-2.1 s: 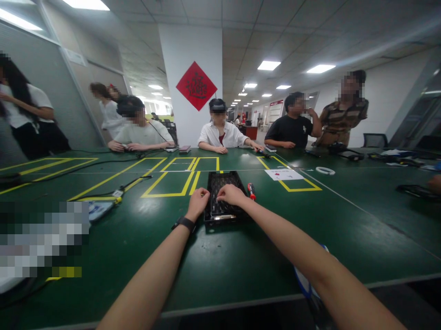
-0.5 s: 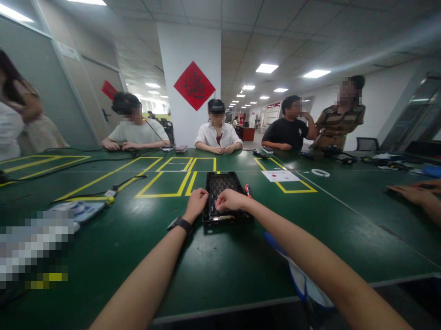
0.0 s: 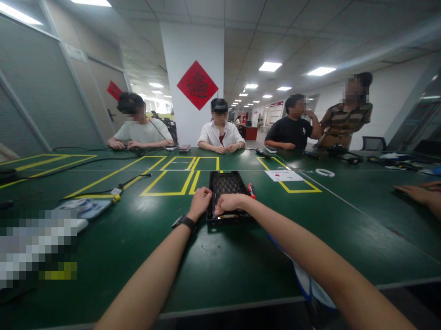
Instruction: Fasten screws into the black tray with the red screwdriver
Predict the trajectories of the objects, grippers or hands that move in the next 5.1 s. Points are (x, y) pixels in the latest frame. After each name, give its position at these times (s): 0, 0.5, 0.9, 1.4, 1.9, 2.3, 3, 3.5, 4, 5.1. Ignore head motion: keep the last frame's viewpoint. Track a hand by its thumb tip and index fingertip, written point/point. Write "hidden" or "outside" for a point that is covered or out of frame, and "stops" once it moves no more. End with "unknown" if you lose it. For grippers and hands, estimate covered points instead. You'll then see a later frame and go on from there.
red and black screwdriver: (252, 191) (252, 191) (252, 191) (252, 166) (232, 174) (223, 171) (230, 180) stops
left hand: (209, 194)/(211, 195) (209, 194)/(211, 195) (209, 195)/(211, 195) (212, 195)/(213, 195) (221, 205)/(221, 202) (219, 204)/(221, 205) (222, 207)/(223, 208) (223, 209)/(223, 211) (224, 213)/(221, 210) (220, 208)/(224, 207)
right hand: (218, 215)/(218, 216) (220, 207)/(220, 207) (253, 200)/(256, 201) (246, 178)/(242, 184) (226, 189)/(222, 190) (223, 187)/(216, 187) (225, 194)/(221, 192) stops

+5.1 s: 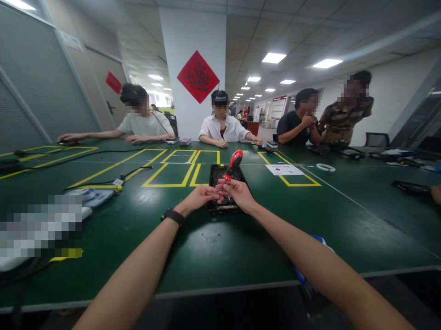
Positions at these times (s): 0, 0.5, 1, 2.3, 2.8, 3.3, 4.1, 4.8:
red and black screwdriver: (230, 171) (230, 170) (235, 170) (237, 170) (247, 166) (252, 183) stops
left hand: (220, 198)/(224, 197) (221, 201)/(220, 198) (221, 198)/(223, 201) (222, 198)/(224, 198) (222, 193)/(225, 194) (211, 185)/(214, 185) stops
right hand: (226, 186)/(220, 182) (224, 188)/(223, 185) (232, 179)/(227, 173) (235, 178)/(229, 174) (247, 169)/(238, 169) (254, 188)/(258, 187) (231, 199)/(230, 198) (233, 201)/(231, 202)

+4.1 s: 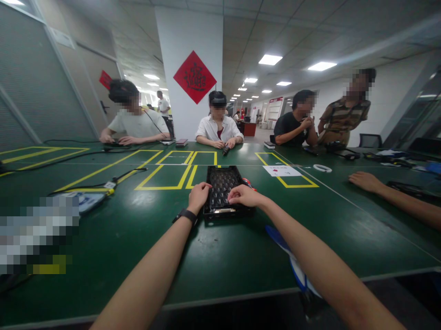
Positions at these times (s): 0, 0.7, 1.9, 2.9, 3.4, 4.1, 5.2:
red and black screwdriver: (247, 184) (247, 184) (247, 184) (237, 166) (240, 166) (238, 166) (237, 166)
left hand: (207, 187)/(211, 188) (207, 187)/(211, 188) (208, 187)/(211, 188) (235, 198)/(233, 198) (233, 195)/(234, 194) (233, 199)/(236, 189) (233, 197)/(232, 197)
right hand: (229, 202)/(228, 201) (230, 204)/(229, 205) (233, 206)/(227, 202) (234, 180)/(232, 182) (234, 180)/(234, 180) stops

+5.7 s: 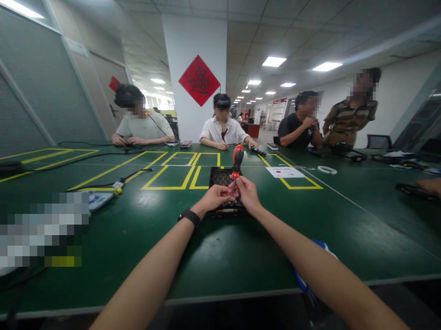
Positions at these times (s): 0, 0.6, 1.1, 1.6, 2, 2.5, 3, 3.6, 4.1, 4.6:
right hand: (238, 180)/(232, 178) (234, 183)/(236, 181) (237, 180)/(234, 181) (238, 181)/(233, 180) (236, 182)/(235, 181) (236, 182)/(233, 181) (235, 183)/(236, 181) (234, 184)/(238, 184) (236, 182)/(231, 179) (235, 183)/(234, 180)

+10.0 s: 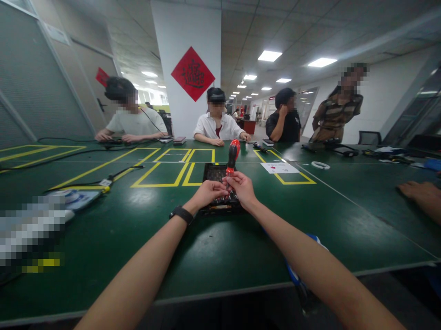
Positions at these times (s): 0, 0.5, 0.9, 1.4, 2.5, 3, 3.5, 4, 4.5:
red and black screwdriver: (232, 162) (231, 162) (230, 162) (231, 163) (241, 157) (242, 177) stops
left hand: (228, 194)/(228, 193) (229, 194)/(228, 194) (228, 194)/(228, 196) (229, 197)/(228, 195) (226, 187)/(226, 191) (220, 185)/(206, 188) (221, 184)/(206, 187) (221, 184)/(207, 187) (221, 182)/(212, 191)
right hand: (229, 178)/(228, 175) (227, 180)/(230, 176) (230, 177)/(225, 175) (228, 178)/(228, 176) (241, 168)/(236, 170) (244, 181)/(246, 182) (221, 187)/(222, 185) (229, 189)/(230, 189) (229, 203)/(228, 202)

